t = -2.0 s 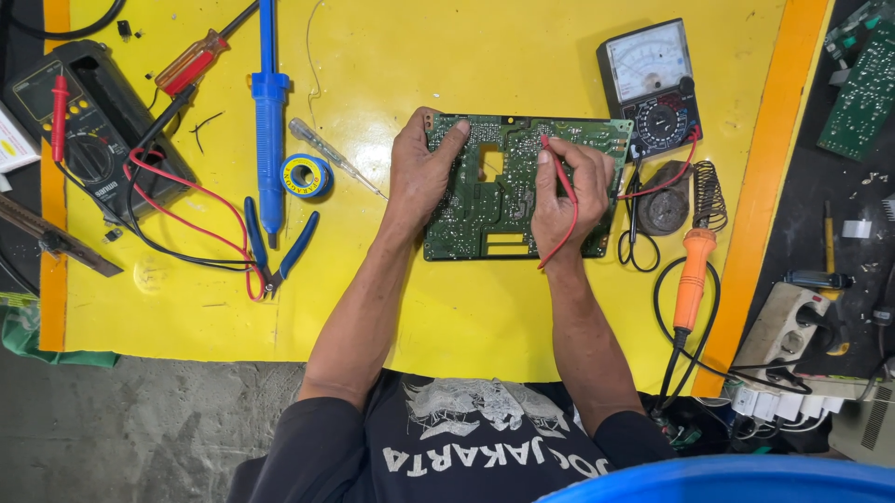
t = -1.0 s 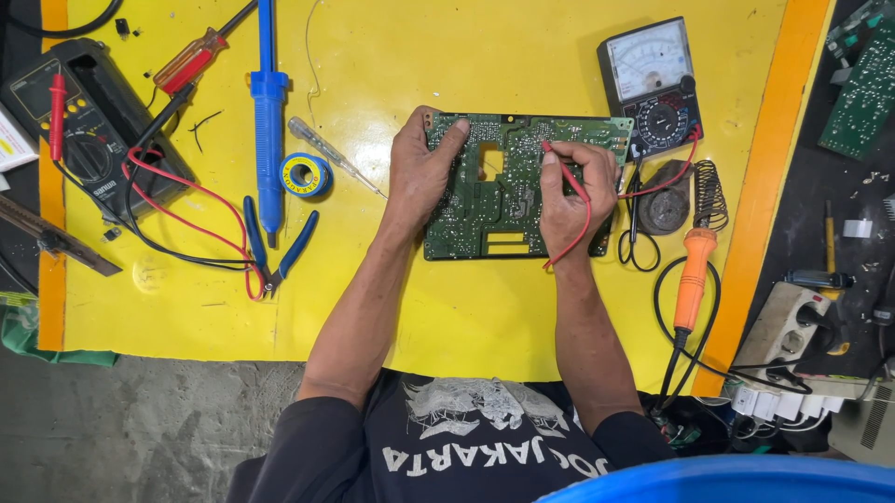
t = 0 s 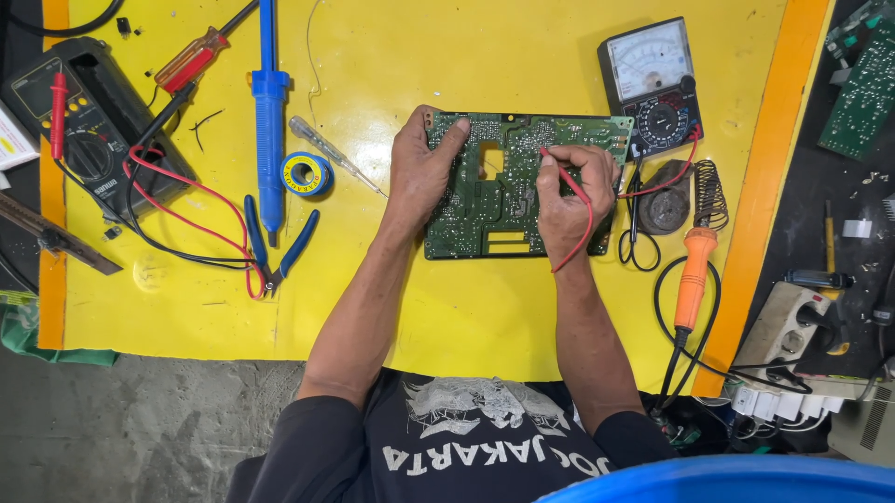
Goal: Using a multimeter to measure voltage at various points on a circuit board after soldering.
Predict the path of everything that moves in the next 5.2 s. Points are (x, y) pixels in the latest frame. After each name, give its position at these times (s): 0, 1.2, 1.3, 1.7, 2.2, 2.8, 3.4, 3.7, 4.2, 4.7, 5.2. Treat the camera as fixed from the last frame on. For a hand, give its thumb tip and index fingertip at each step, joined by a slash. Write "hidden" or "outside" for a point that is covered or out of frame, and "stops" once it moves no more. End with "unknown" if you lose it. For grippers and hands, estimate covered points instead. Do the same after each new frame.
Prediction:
red multimeter probe: (562, 172) (572, 159) (576, 160) (572, 157) (574, 163) (577, 161) (570, 167) (571, 166) (564, 177) (553, 183) (552, 186)
left hand: (478, 127)/(471, 137) (481, 129)/(473, 139) (479, 126)/(472, 136) (481, 128)/(474, 137) (478, 128)/(471, 137) (422, 110)/(441, 113) (419, 132)/(429, 98) (419, 118)/(429, 95) (419, 122)/(435, 102) stops
right hand: (550, 157)/(551, 155) (561, 146)/(565, 142) (566, 146)/(570, 142) (561, 143)/(565, 136) (565, 147)/(570, 145) (569, 147)/(572, 144) (560, 155)/(564, 151) (561, 154)/(564, 149) (552, 167)/(551, 168) (537, 172)/(536, 172) (538, 175)/(537, 177)

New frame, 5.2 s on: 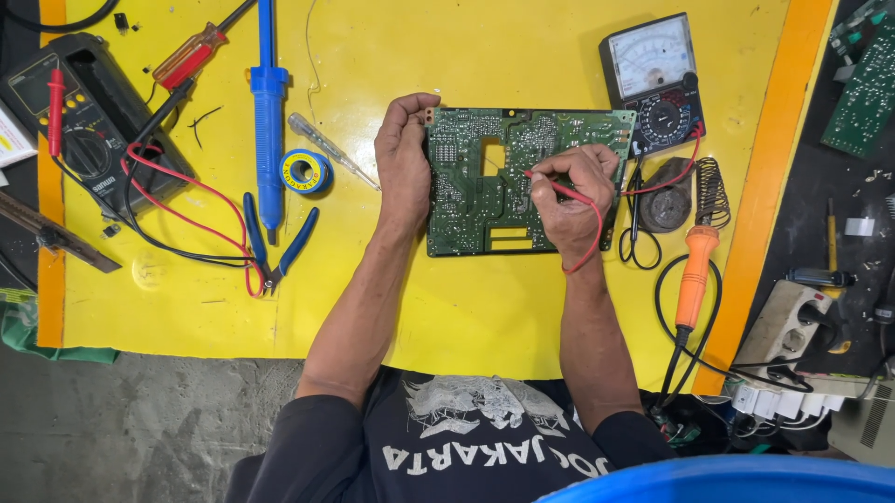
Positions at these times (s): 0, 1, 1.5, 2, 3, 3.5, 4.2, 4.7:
red multimeter probe: (554, 186) (536, 169) (534, 165) stops
right hand: (539, 175)/(538, 177) (518, 164)/(526, 158) (519, 165)/(525, 153) (514, 163)/(522, 148) (513, 160)/(518, 147) (510, 161)/(517, 147) (512, 160)/(520, 147) (514, 162)/(518, 154)

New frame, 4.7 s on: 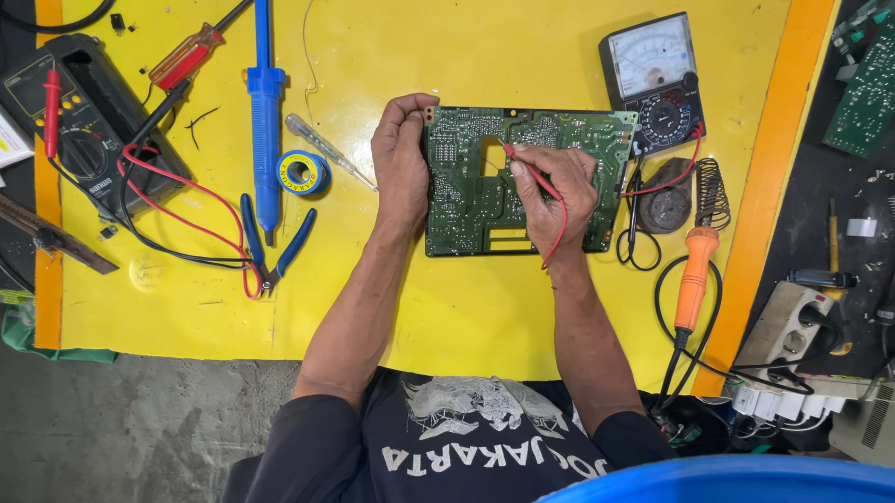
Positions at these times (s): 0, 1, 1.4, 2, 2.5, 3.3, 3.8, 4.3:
green circuit board: (524, 182) (527, 175) (510, 159) stops
red multimeter probe: (529, 168) (551, 155) (512, 204) (504, 207) (497, 218) (495, 215) (497, 219) (492, 227)
left hand: (418, 113)/(435, 103) (450, 127)/(450, 89) (426, 123)/(420, 89) (427, 116)/(420, 75) (420, 106)/(421, 79) (424, 106)/(421, 77) (426, 107)/(422, 78) (413, 98)/(424, 81)
right hand: (513, 163)/(517, 155) (539, 154)/(544, 133) (489, 197)/(495, 193) (478, 199)/(484, 200) (470, 213)/(473, 214) (469, 209)/(473, 211) (471, 215)/(476, 217) (463, 226)/(468, 226)

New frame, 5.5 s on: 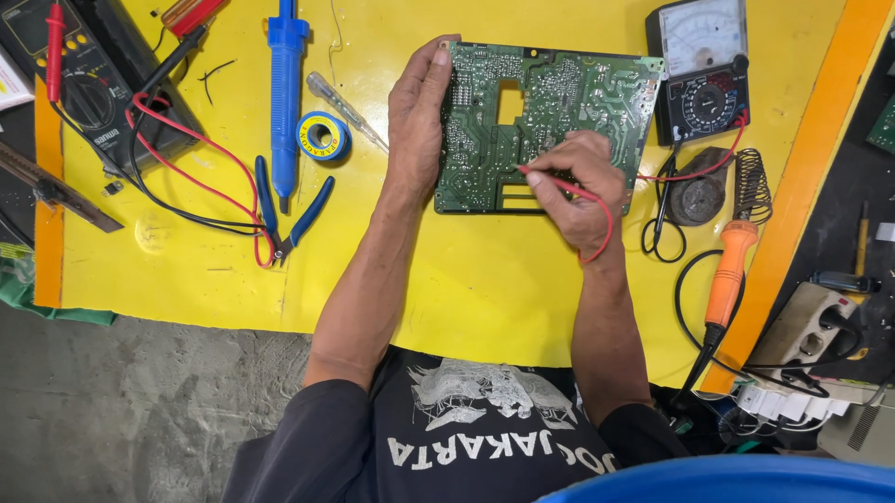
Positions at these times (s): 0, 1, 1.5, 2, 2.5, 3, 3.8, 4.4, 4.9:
red multimeter probe: (551, 180) (561, 184) (564, 176) (563, 172) (569, 167) (571, 169) (573, 159) stops
left hand: (446, 55)/(461, 41) (451, 57)/(460, 43) (452, 59)/(461, 44) (451, 59)/(460, 45) (452, 59)/(461, 44) (452, 58)/(460, 42) (452, 59)/(460, 43) (434, 75)/(437, 46) (435, 82)/(424, 53)
right hand: (528, 175)/(532, 173) (537, 176)/(538, 177) (541, 165)/(544, 168) (540, 162)/(546, 165) (548, 156)/(551, 157) (552, 156)/(556, 159) (556, 147)/(560, 144) (557, 145)/(560, 142) (563, 142)/(565, 139)

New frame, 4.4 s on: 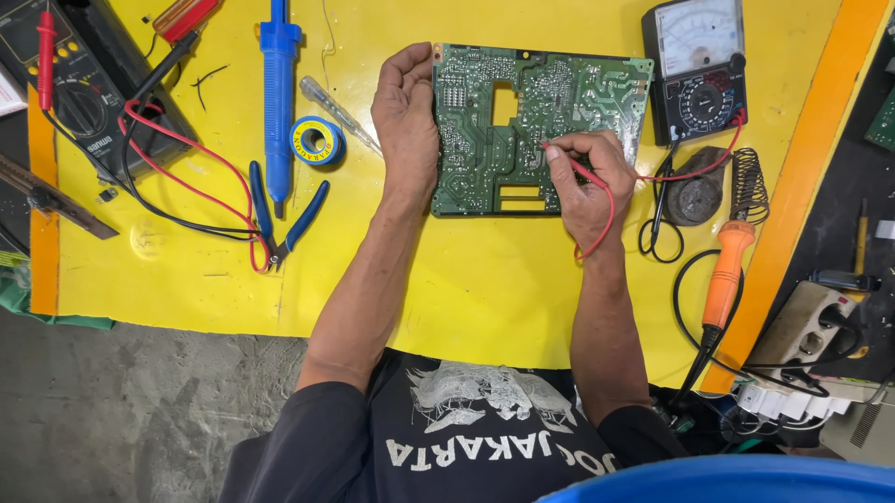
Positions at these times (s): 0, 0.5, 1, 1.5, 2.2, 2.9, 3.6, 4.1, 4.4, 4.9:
clear tester screwdriver: (340, 113) (340, 113) (340, 113) (344, 111) (346, 105) (359, 75) (371, 60) stops
left hand: (428, 79)/(430, 50) (429, 86)/(417, 57) (432, 91)/(421, 60) (415, 96)/(415, 62) (405, 103)/(421, 73) (418, 99)/(426, 65) (423, 108)/(424, 68) (425, 120)/(427, 73) (422, 113)/(425, 75) (423, 121)/(429, 79)

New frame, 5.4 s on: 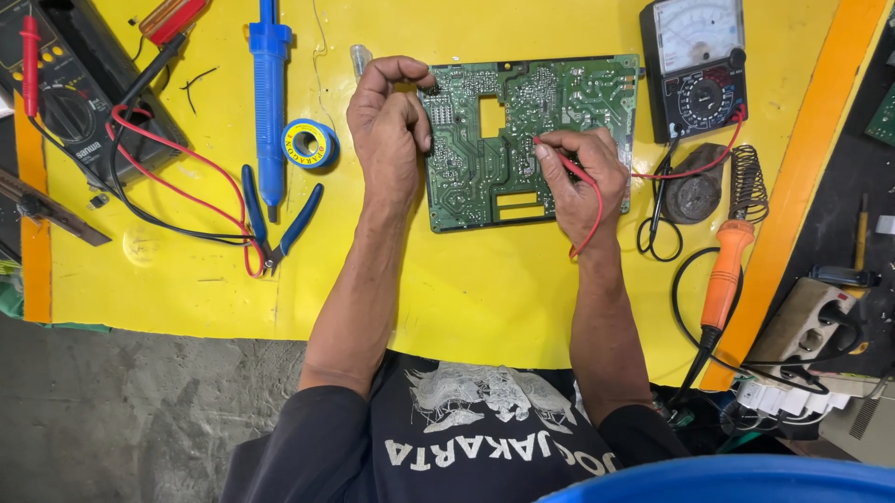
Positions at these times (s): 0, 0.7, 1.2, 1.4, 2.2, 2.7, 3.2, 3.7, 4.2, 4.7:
clear tester screwdriver: (361, 61) (361, 61) (361, 61) (361, 61) (361, 61) (361, 61) (361, 61) (335, 67) stops
left hand: (416, 120)/(423, 77) (410, 107)/(427, 83) (409, 104)/(419, 77) (406, 107)/(416, 78) (409, 108)/(419, 87) (403, 98)/(417, 73) (413, 106)/(416, 89) (384, 92)/(399, 68) (379, 86)/(392, 69) (381, 92)/(402, 66)

